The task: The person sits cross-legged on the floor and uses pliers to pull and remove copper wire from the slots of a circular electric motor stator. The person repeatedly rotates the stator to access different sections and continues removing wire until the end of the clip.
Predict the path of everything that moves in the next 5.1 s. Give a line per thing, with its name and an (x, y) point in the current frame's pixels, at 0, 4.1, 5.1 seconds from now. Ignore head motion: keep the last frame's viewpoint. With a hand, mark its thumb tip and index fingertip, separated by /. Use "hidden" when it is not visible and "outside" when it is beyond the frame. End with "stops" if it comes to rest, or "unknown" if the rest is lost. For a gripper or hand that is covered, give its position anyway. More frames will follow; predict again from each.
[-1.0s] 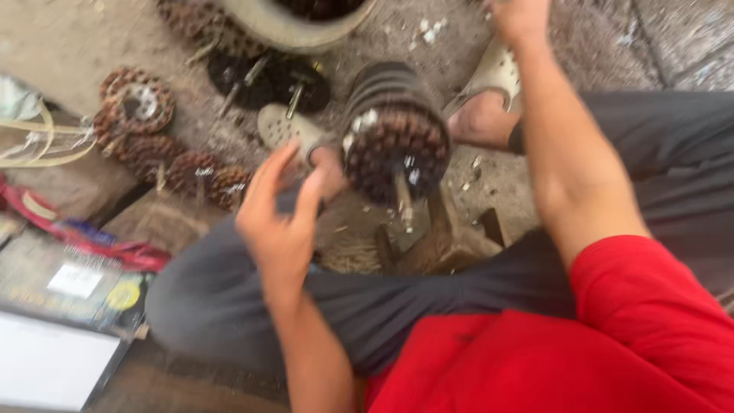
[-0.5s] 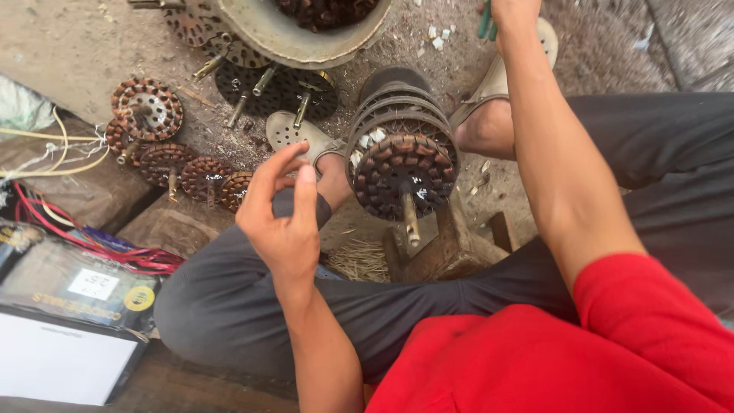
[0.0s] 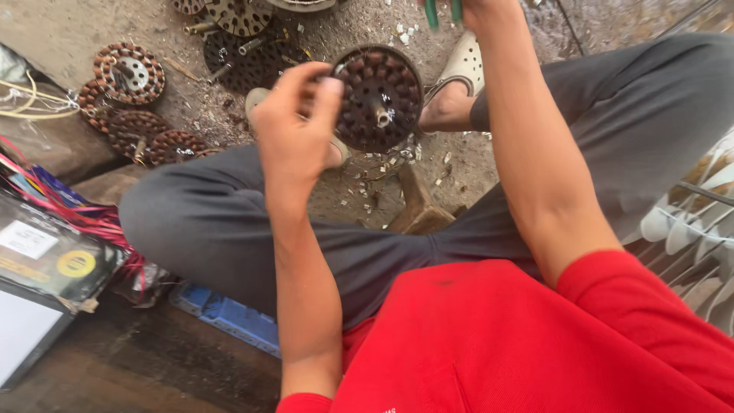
small copper wire coil: hidden (422, 111) (455, 78)

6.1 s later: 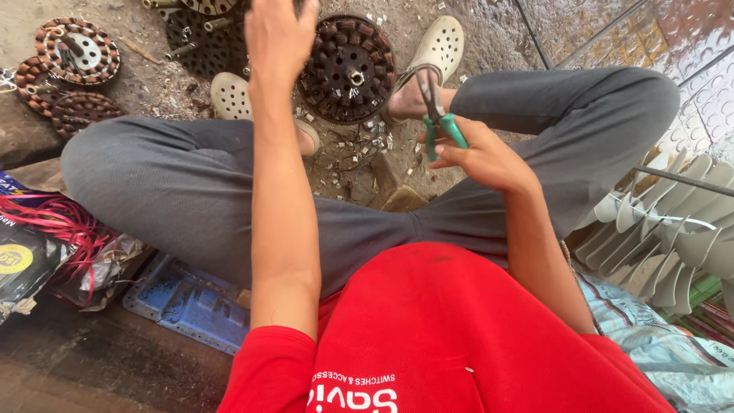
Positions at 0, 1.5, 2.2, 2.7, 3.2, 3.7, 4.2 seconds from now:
green-handled pliers: (437, 116) (421, 96) (430, 94) (417, 115) (412, 118) (428, 103) (432, 88)
left hand: (319, 3)/outside (329, 22)/(322, 18) (360, 33)/(333, 20) (357, 38)/(333, 17) (365, 45)/(335, 17) (366, 42)/(333, 13) (366, 44)/(330, 6)
right hand: (436, 147)/(423, 129) (428, 116)/(423, 107) (444, 111)/(422, 77) (421, 107)/(402, 133) (415, 147)/(410, 112) (441, 131)/(426, 116) (446, 100)/(410, 106)

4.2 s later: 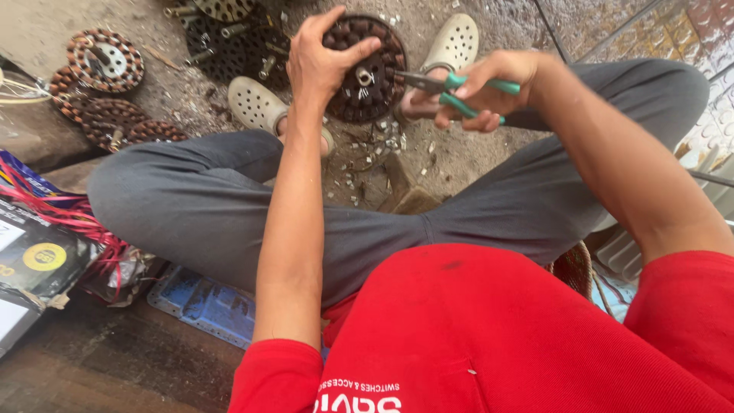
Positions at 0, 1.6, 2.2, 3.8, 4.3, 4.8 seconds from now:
green-handled pliers: (445, 87) (435, 106) (467, 127) (405, 149) (402, 147) (399, 147)
small copper wire coil: (397, 76) (434, 57) hidden hidden hidden hidden
left hand: (378, 45)/(342, 7) (442, 61)/(435, 34) outside (272, 16)/(287, 46) (343, 24)/(330, 50) (387, 36)/(380, 53)
right hand: (459, 100)/(422, 106) (436, 142)/(437, 72) (464, 165)/(458, 111) (409, 170)/(400, 129) (401, 166)/(398, 131) (397, 155)/(381, 141)

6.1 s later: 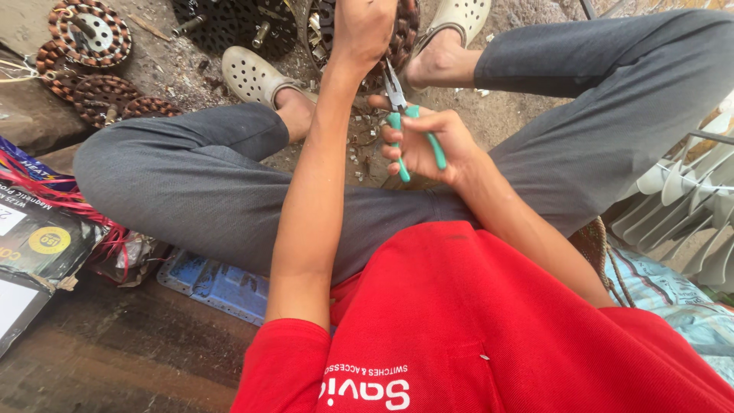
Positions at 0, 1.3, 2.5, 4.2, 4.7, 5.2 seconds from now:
green-handled pliers: (400, 110) (400, 105) hidden hidden hidden outside
round motor stator with copper coils and shaft: (369, 30) (370, 16) outside outside outside outside
left hand: outside/(398, 9) outside/(403, 4) outside outside/(377, 15) outside/(381, 19) outside/(384, 15)

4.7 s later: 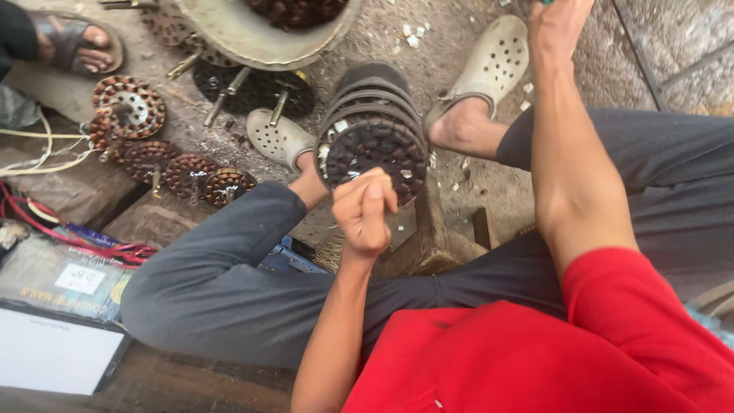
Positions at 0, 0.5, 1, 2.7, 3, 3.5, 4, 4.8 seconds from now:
green-handled pliers: hidden (421, 5) (477, 191) (433, 200) (435, 181) (448, 231) (447, 206) (453, 229)
left hand: (377, 182)/(387, 208) (378, 158)/(393, 183) (392, 142)/(400, 167) unknown

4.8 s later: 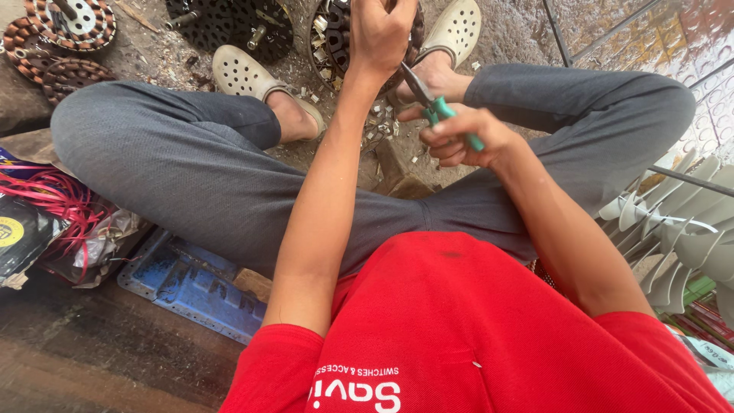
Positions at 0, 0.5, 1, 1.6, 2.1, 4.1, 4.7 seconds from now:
green-handled pliers: (432, 106) (446, 80) (453, 88) (453, 86) (452, 101) (427, 92) (441, 94)
small copper wire coil: hidden (403, 68) (461, 35) (453, 23) hidden hidden hidden
right hand: (438, 131)/(401, 119) (454, 84)/(456, 52) (450, 95)/(430, 101) (440, 113)/(431, 92) (441, 128)/(434, 112) (425, 115)/(426, 88) (443, 138)/(438, 105)

